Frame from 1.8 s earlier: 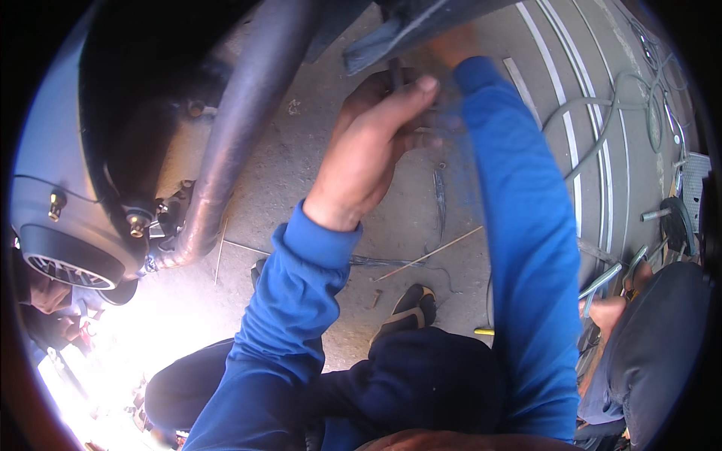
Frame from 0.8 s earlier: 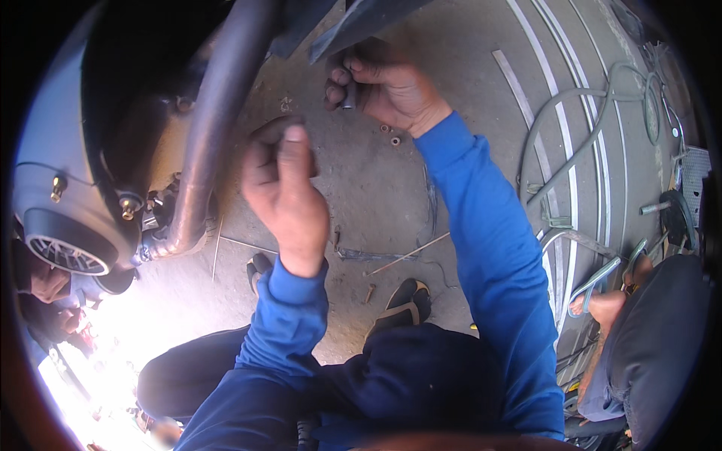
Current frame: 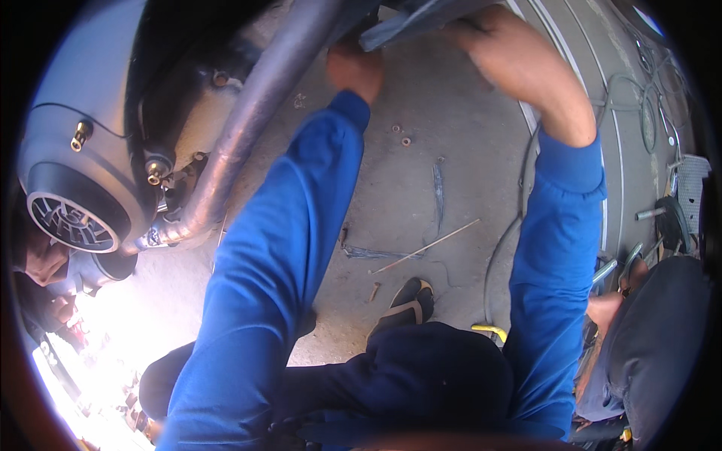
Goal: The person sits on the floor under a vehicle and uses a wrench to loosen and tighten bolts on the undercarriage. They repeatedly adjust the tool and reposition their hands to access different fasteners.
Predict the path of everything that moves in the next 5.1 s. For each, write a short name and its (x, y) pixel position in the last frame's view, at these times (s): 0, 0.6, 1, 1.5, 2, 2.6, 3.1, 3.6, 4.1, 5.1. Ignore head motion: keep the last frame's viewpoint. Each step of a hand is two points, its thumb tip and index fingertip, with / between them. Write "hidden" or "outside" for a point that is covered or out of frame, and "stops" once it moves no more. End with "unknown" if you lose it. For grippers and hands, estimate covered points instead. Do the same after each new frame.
Y-shaped metal socket wrench: (370, 23) (356, 58) (362, 38) (370, 28) (360, 58) (355, 54) (379, 68) (371, 74) (361, 32) (358, 54)
left hand: (377, 32)/(371, 27) (407, 143)/(410, 121) outside (369, 51)/(366, 47) (338, 48)/(346, 44) (371, 60)/(374, 69) (374, 48)/(387, 49) (467, 55)/(460, 37) (474, 17)/(474, 9) (345, 62)/(345, 51)
right hand: (453, 43)/(451, 33) (346, 79)/(342, 61) (341, 66)/(341, 58) (459, 6)/outside (346, 82)/(338, 69) outside (390, 56)/(365, 48) (361, 70)/(348, 60) (362, 62)/(363, 51) (357, 69)/(351, 53)

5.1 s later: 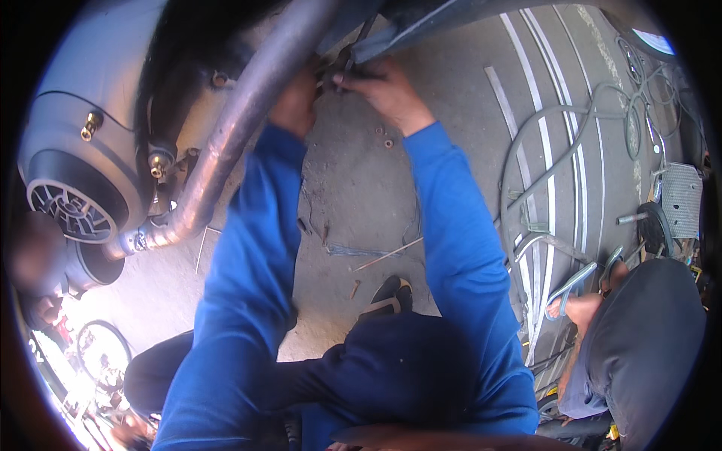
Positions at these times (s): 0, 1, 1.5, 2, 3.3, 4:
Y-shaped metal socket wrench: (346, 59) (349, 65) (348, 41) (391, 67) hidden (413, 105)
left hand: (333, 67)/(333, 55) (329, 42)/(338, 36) (422, 69)/(408, 55) (393, 41)/(405, 40) (374, 30)/(376, 15) (407, 97)/(405, 101)
right hand: (344, 74)/(339, 57) (345, 78)/(335, 67) (336, 71)/(337, 51) (399, 20)/(406, 7) (449, 16)/outside (469, 133)/(471, 120)

